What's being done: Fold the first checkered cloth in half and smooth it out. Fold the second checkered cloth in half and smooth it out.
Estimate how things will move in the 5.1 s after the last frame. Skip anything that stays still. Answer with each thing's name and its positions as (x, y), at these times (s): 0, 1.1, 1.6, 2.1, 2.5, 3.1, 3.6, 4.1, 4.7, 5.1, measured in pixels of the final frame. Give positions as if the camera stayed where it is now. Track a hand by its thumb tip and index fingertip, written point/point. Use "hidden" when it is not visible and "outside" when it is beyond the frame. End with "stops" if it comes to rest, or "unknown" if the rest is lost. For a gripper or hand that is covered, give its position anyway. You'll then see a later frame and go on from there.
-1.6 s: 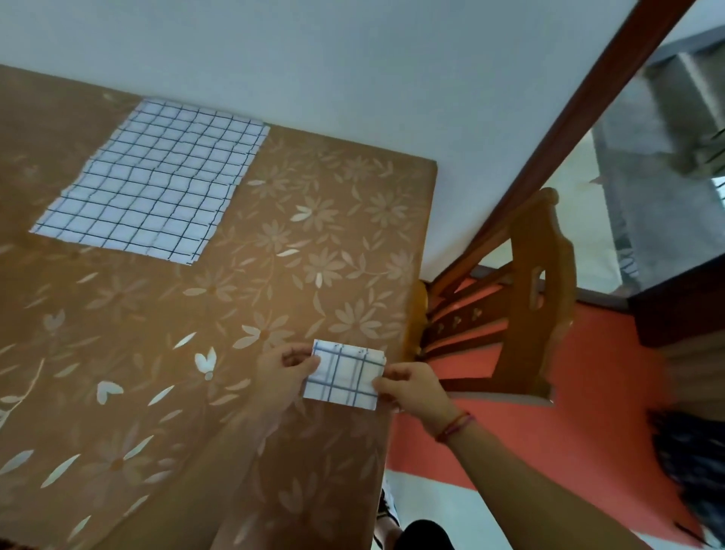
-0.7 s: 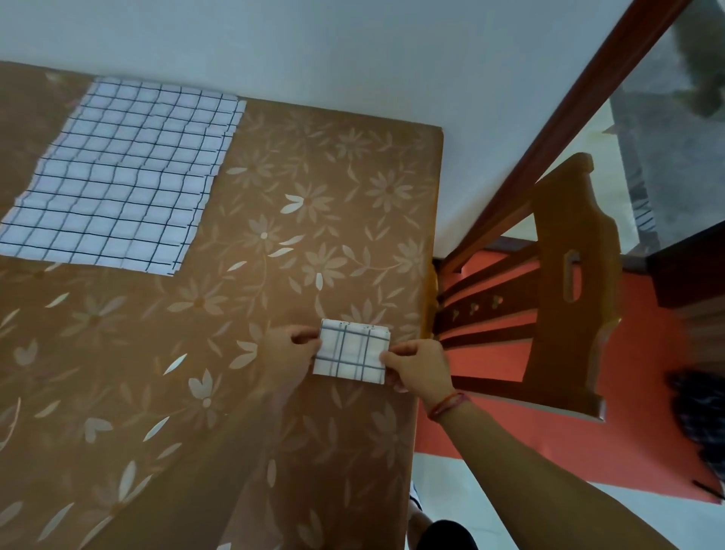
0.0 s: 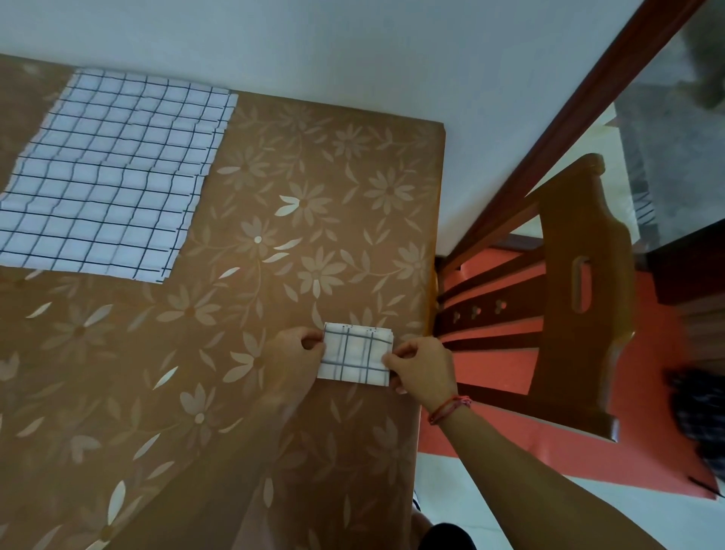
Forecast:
small folded white checkered cloth: (356, 354) (356, 350) (352, 354) (348, 355) (344, 363) (351, 356) (356, 352) (360, 348) (358, 348) (369, 333)
left hand: (318, 341)/(325, 334) (322, 363)/(327, 333) (314, 369)/(324, 333) (311, 361)/(321, 327) (260, 380)/(250, 340) (300, 377)/(329, 356) (315, 368)/(335, 346) (317, 367)/(337, 348) (298, 372)/(317, 367) (183, 411)/(169, 367)
right hand: (384, 356)/(387, 362) (332, 363)/(334, 329) (368, 365)/(375, 326) (370, 368)/(379, 335) (351, 356)/(358, 312) (367, 360)/(366, 345) (391, 351)/(382, 364) (387, 353)/(378, 356) (380, 344)/(379, 353) (272, 365)/(267, 315)

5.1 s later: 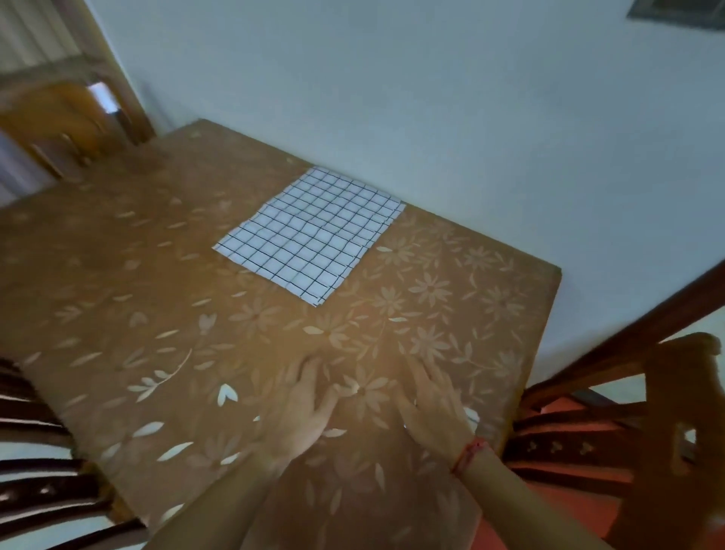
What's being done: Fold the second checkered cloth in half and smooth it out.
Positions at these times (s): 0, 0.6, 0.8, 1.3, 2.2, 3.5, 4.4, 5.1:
white checkered cloth: (314, 232) (314, 232) (314, 232) (314, 232) (291, 265) (286, 406) (275, 375) (276, 377)
left hand: (336, 384)/(330, 355) (273, 328)/(261, 308) (280, 307)/(268, 289) (293, 283)/(282, 262) (282, 311)/(279, 315) (193, 522)/(194, 517) (254, 476)/(261, 447) (267, 467)/(270, 448)
right hand: (396, 384)/(402, 348) (339, 319)/(341, 292) (328, 301)/(333, 280) (311, 285)/(316, 267) (304, 342)/(306, 299) (364, 451)/(381, 443) (341, 344)/(355, 357) (296, 433)/(296, 403)

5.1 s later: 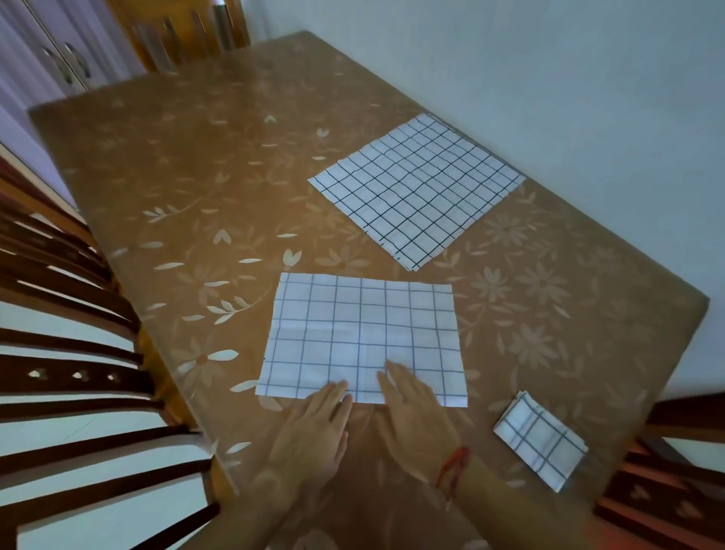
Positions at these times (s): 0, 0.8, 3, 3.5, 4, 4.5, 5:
white checkered cloth: (362, 339) (362, 340) (363, 337) (359, 337) (362, 336) (355, 335) (360, 389)
left hand: (346, 435)/(345, 413) (284, 425)/(274, 401) unknown
right hand: (383, 409)/(383, 375) (310, 441)/(325, 400) (433, 330)/(435, 322) (448, 358)/(460, 352) (457, 433)/(471, 405) (446, 391)/(435, 385) (470, 407)/(464, 392)

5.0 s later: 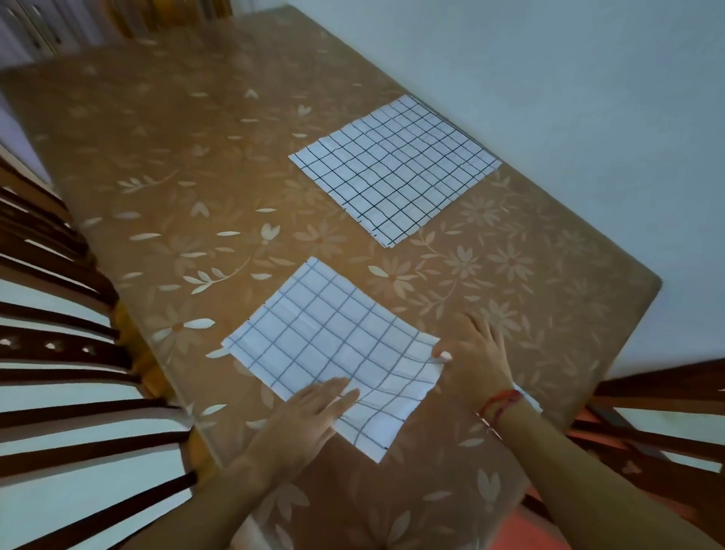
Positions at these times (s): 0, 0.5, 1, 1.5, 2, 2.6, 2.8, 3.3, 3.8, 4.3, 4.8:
white checkered cloth: (331, 352) (340, 375) (350, 404) (345, 367) stops
left hand: (334, 417)/(358, 385) (295, 473)/(300, 422) (280, 453)/(289, 434) (276, 403)/(282, 391) (282, 409)/(278, 382) (317, 440)/(320, 411) (320, 448)/(326, 408) (294, 459)/(292, 418) (293, 458)/(289, 421) (316, 419)/(314, 400) (312, 423)/(313, 400)
right hand: (435, 370)/(430, 356) (421, 408)/(427, 422) unknown

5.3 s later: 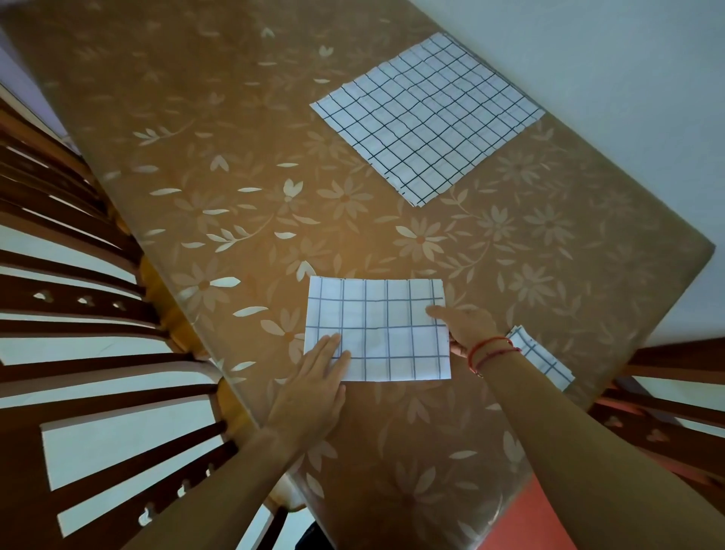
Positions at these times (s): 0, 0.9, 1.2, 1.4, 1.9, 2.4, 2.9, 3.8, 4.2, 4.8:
white checkered cloth: (377, 329) (394, 338) (394, 348) (392, 359) (388, 378) (384, 351) (380, 346) stops
left hand: (341, 383)/(340, 361) (359, 387)/(358, 355) (342, 394)/(352, 367) (329, 416)/(348, 379) (339, 431)/(340, 393) (334, 378)/(332, 372) (329, 366)/(322, 333) (333, 362)/(331, 319) stops
right hand: (424, 310)/(441, 323) (412, 386)/(414, 395) (425, 430)/(424, 417) (447, 456)/(458, 411) (452, 419)/(436, 400) (432, 370)/(439, 375) (425, 356)/(436, 337) (344, 355)/(358, 313) (394, 362)/(416, 321) (404, 347)/(406, 305)

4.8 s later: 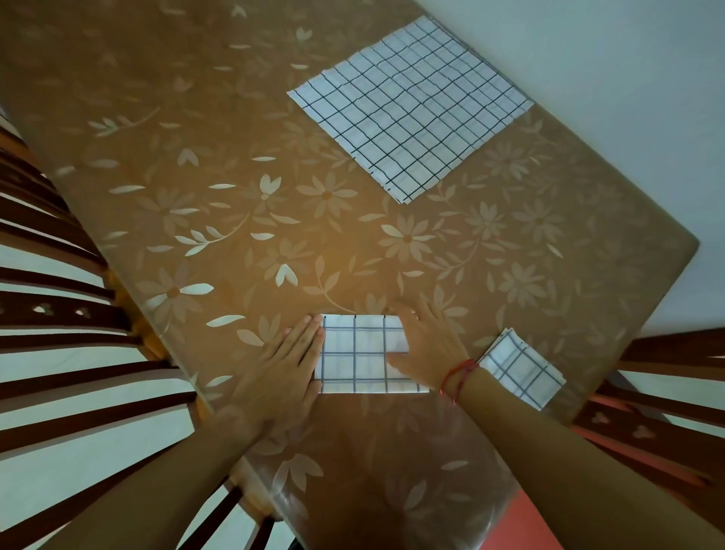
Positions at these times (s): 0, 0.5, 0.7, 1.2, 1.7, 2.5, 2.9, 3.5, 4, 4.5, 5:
white checkered cloth: (372, 354) (372, 354) (372, 354) (385, 346) (381, 378) (372, 373) (370, 365) (366, 360) (366, 360) (360, 361) (358, 365)
left hand: (319, 374)/(315, 328) (319, 374)/(316, 327) (320, 374)/(316, 327) (327, 387)/(337, 335) (352, 415)/(352, 388) (340, 400)/(344, 396) (335, 382)/(332, 370) (330, 375)/(332, 339) (331, 377)/(330, 338) (332, 377)/(332, 342) (339, 357)/(349, 333)
right hand: (391, 354)/(393, 310) (375, 349)/(382, 322) (378, 334)/(395, 334) (414, 341)/(416, 349) (401, 393)/(400, 388) (404, 404)/(402, 393) (397, 376)/(403, 365) (351, 366)/(346, 326) (345, 368)/(350, 331) (376, 376)/(385, 334) (371, 375)/(371, 330)

